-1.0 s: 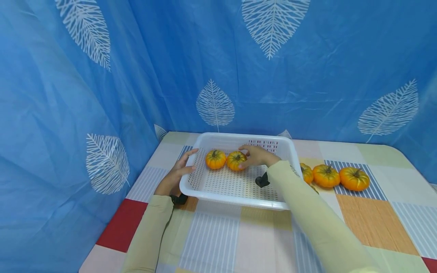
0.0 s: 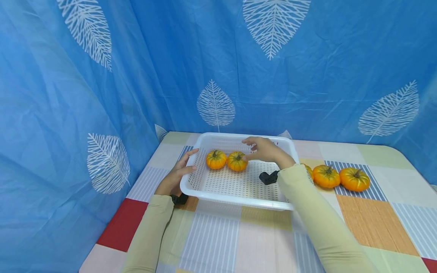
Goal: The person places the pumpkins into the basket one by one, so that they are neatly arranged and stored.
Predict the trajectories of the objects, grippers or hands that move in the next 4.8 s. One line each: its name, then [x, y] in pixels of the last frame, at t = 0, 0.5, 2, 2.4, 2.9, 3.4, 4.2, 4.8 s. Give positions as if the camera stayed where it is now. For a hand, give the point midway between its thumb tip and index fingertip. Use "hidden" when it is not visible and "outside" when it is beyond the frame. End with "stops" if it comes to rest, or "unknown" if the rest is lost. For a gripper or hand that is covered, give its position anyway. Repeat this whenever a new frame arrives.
right hand: [244, 150] [249, 147] [278, 150] [289, 154] [296, 161] [302, 169] [311, 180] [315, 185]

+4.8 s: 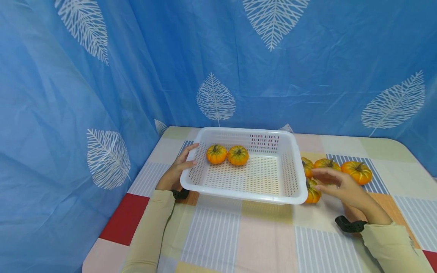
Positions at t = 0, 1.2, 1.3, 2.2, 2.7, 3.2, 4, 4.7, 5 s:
small orange pumpkin: [311, 192] [312, 191] [312, 192] [313, 190] [315, 188] [318, 183] [322, 174] [321, 168] [317, 165]
right hand: [316, 180] [312, 189] [312, 190] [315, 189] [319, 186] [323, 181] [330, 173] [328, 166] [324, 163]

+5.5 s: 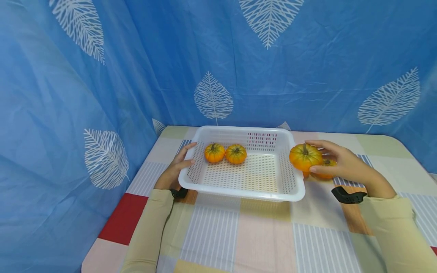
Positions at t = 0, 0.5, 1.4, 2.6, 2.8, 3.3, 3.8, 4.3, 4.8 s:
small orange pumpkin: [305, 158] [296, 153] [278, 146] [259, 144] [257, 146] [256, 149] [256, 151] [257, 153] [257, 156]
right hand: [312, 156] [301, 151] [284, 144] [264, 142] [262, 144] [261, 146] [261, 148] [263, 152] [262, 153]

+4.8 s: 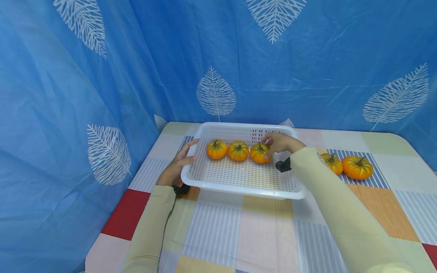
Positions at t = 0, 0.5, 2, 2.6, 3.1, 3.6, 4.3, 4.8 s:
right hand: [265, 150] [266, 145] [285, 139] [301, 140] [316, 144] [330, 149] [351, 150] [364, 151]

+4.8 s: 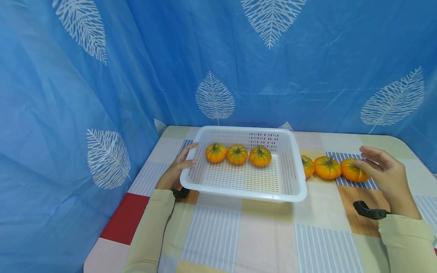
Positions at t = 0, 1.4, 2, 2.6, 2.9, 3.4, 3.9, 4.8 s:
small orange pumpkin: [355, 171] [357, 171] [357, 170] [358, 162] [357, 159] [349, 158] [338, 158] [317, 160]
right hand: [362, 153] [366, 166] [364, 165] [366, 157] [364, 155] [355, 153] [343, 153] [323, 156]

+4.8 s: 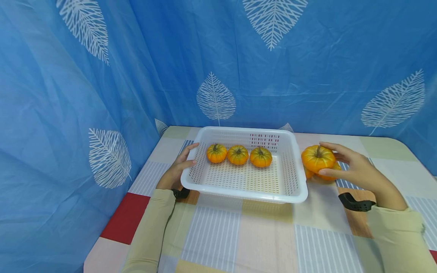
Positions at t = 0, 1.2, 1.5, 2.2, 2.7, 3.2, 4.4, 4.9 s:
small orange pumpkin: [319, 159] [285, 155] [278, 154] [262, 154] [251, 157] [243, 162] [227, 167] [222, 170]
right hand: [323, 158] [289, 153] [281, 153] [266, 152] [254, 155] [246, 160] [230, 165] [224, 169]

